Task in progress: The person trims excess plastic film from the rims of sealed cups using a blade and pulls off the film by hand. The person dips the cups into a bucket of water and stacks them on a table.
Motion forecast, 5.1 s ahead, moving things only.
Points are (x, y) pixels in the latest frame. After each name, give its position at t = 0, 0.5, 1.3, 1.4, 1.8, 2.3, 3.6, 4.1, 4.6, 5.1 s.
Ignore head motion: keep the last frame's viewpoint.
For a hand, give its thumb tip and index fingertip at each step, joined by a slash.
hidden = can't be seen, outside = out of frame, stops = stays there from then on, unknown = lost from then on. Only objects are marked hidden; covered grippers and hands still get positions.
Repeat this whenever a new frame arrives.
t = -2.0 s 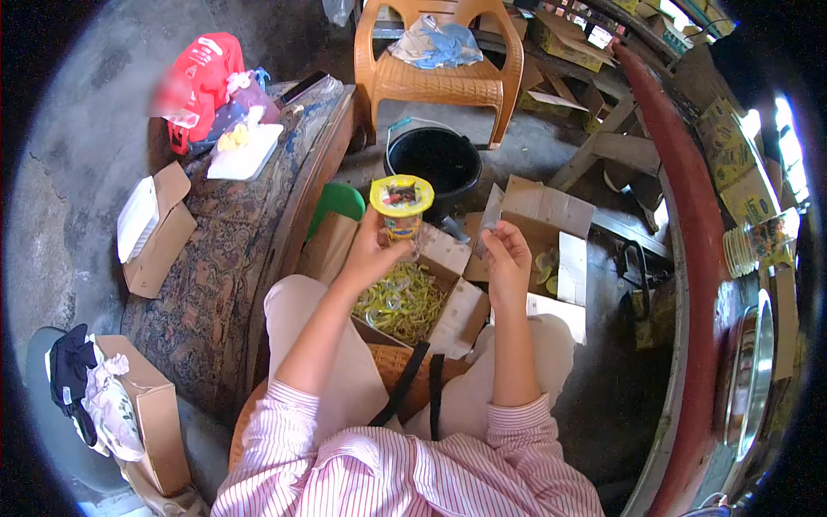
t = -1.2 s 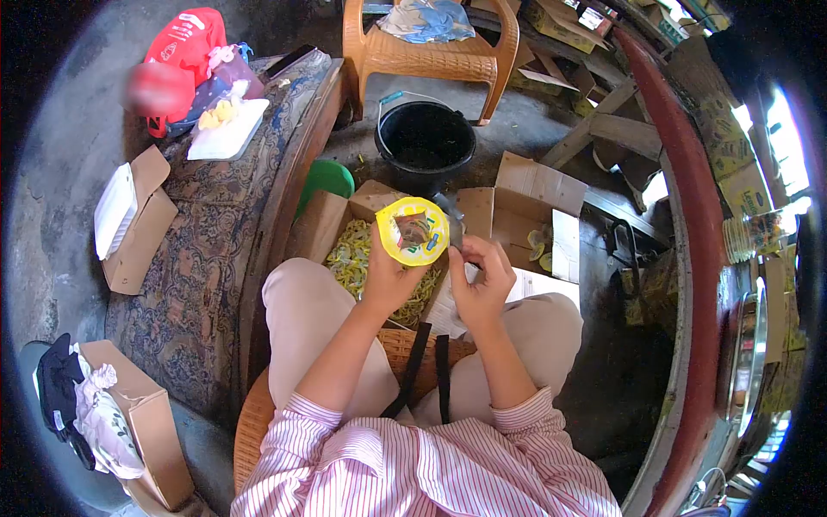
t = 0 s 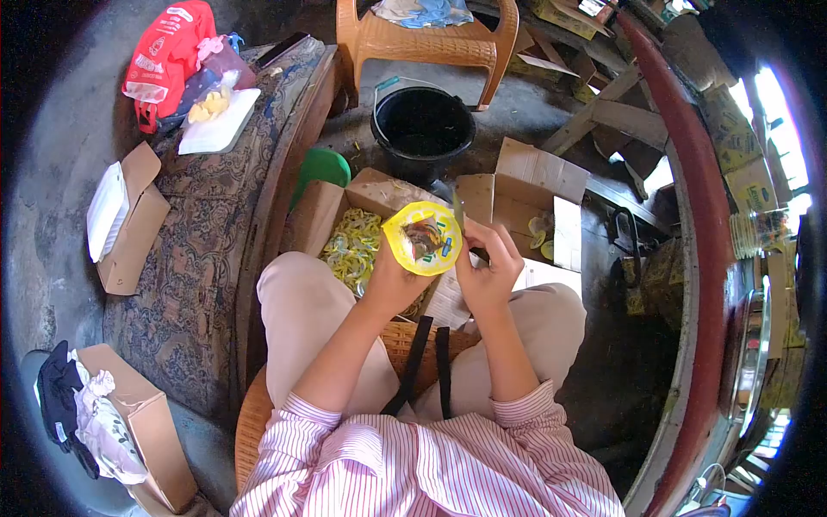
left hand: (444, 261)/(434, 224) (436, 254)/(420, 218) (435, 262)/(428, 222) (432, 261)/(422, 219) (431, 266)/(423, 226) (435, 277)/(431, 230) (439, 260)/(430, 219) (438, 283)/(427, 224) stops

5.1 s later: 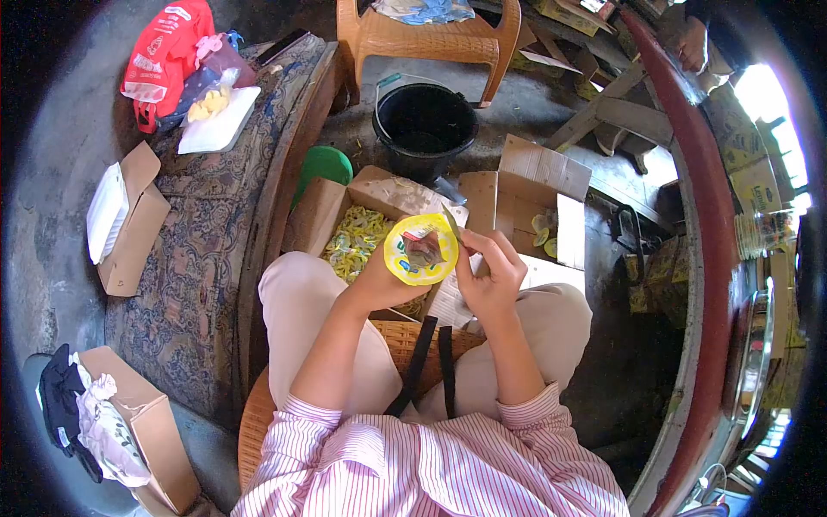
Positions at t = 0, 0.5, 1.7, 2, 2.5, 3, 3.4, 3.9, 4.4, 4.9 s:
plastic cup with yellow film lid: (421, 249) (421, 248) (423, 240) (425, 243) (420, 242) (410, 230) (421, 240) (417, 237) (422, 241) (418, 235)
left hand: (440, 281)/(432, 226) (438, 284)/(428, 227) (446, 265)/(430, 220) (441, 271)/(429, 223) (440, 272)/(433, 225) (431, 255)/(424, 216) (439, 268)/(428, 220) (437, 268)/(427, 220) (436, 270)/(422, 214) (445, 259)/(429, 217)

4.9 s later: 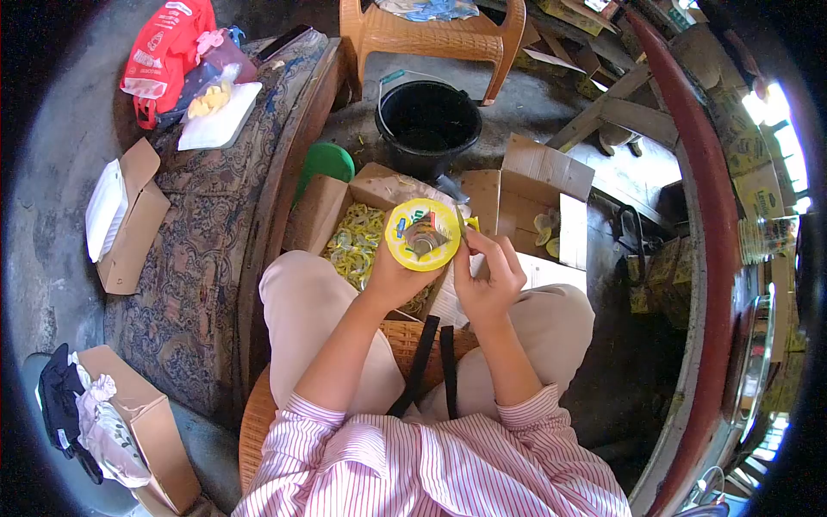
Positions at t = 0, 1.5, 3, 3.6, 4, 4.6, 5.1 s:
plastic cup with yellow film lid: (423, 235) (425, 243) (417, 235) (429, 260) (420, 229) (431, 236) (431, 247)
left hand: (449, 261)/(433, 218) (445, 271)/(433, 222) (446, 259)/(426, 213) (448, 292)/(437, 227) (433, 264)/(416, 206) (436, 269)/(428, 219) (440, 280)/(437, 229)

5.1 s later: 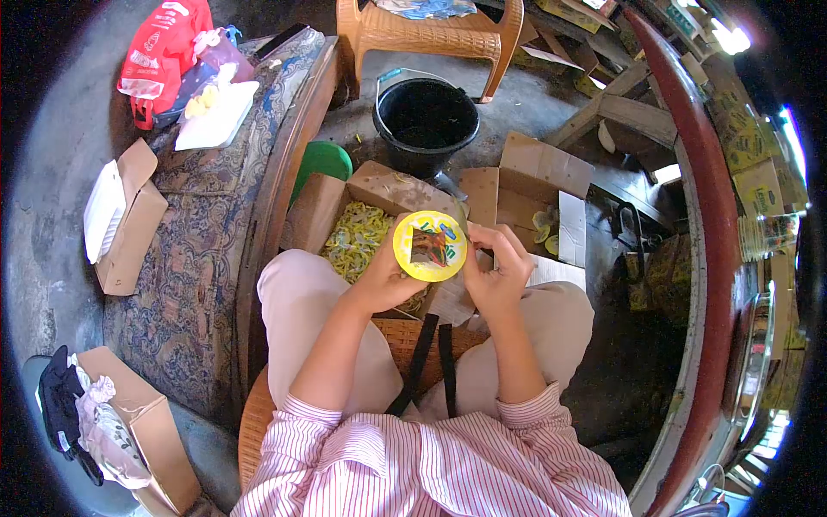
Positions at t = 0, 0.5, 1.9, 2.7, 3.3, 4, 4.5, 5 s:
plastic cup with yellow film lid: (429, 246) (425, 253) (421, 239) (417, 236) (423, 242) (420, 243) (422, 250) (380, 225)
small metal blade: (463, 221) (457, 222) (469, 217) (460, 227) (461, 226) (457, 224) (453, 218) (417, 266)
left hand: (437, 278)/(435, 227) (448, 289)/(433, 220) (438, 268)/(427, 213) (432, 265)/(423, 214) (433, 274)/(429, 224) (428, 278)/(426, 221) (426, 285)/(429, 228) (395, 256)/(381, 200)
right hand: (468, 241)/(471, 229) (464, 243)/(465, 228) (471, 238)/(476, 229) (463, 244)/(467, 236) (465, 243)/(467, 231) (463, 243)/(466, 234) (462, 240)/(466, 225) (430, 281)/(419, 234)

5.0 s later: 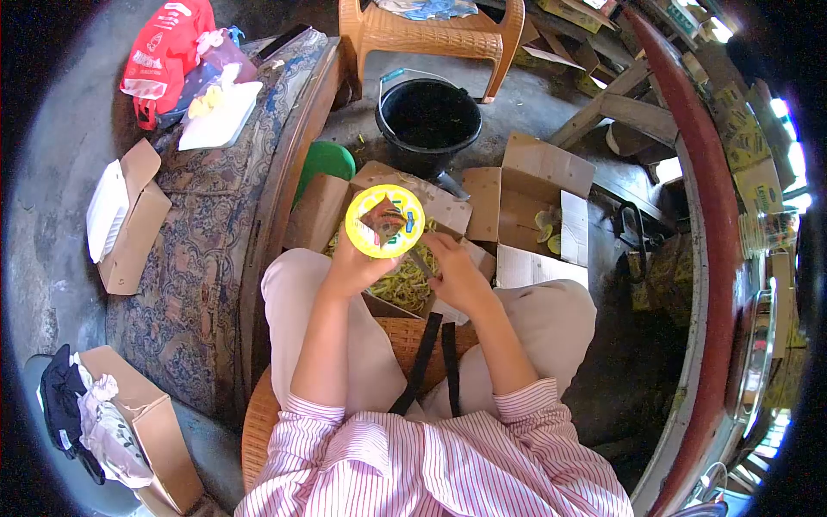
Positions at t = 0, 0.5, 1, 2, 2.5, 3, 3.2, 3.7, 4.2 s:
plastic cup with yellow film lid: (385, 222) (375, 213) (384, 211) (411, 224) (420, 228) stops
small metal blade: (421, 264) (433, 247) (454, 219) (459, 222) stops
left hand: (400, 253)/(386, 198) (394, 240)/(372, 187) (406, 242)/(374, 182) (441, 254)/(391, 190) (450, 257)/(398, 199) (452, 261)/(406, 197) stops
right hand: (434, 279)/(423, 233) (445, 268)/(445, 218) (455, 245)/(471, 202) (459, 241)/(466, 226) stops

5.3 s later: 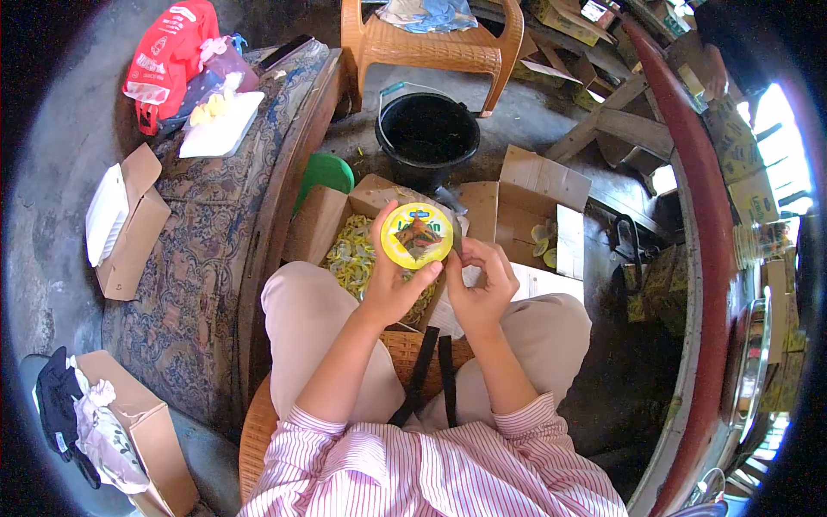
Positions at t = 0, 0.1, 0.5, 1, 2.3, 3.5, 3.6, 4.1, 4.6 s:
plastic cup with yellow film lid: (416, 237) (417, 238) (425, 244) (418, 244) (421, 249) (374, 219) (375, 220) stops
left hand: (439, 265)/(394, 204) (438, 266)/(395, 205) (445, 273)/(408, 209) (448, 273)/(396, 216) (449, 282)/(404, 217) (395, 233)/(364, 199) stops
right hand: (456, 252)/(464, 242) (457, 252)/(465, 242) (462, 252)/(469, 237) (462, 251)/(469, 239) (464, 247)/(470, 230) (740, 364)/(752, 343) (739, 365)/(750, 343) (762, 376)/(775, 348) (758, 371)/(774, 337)

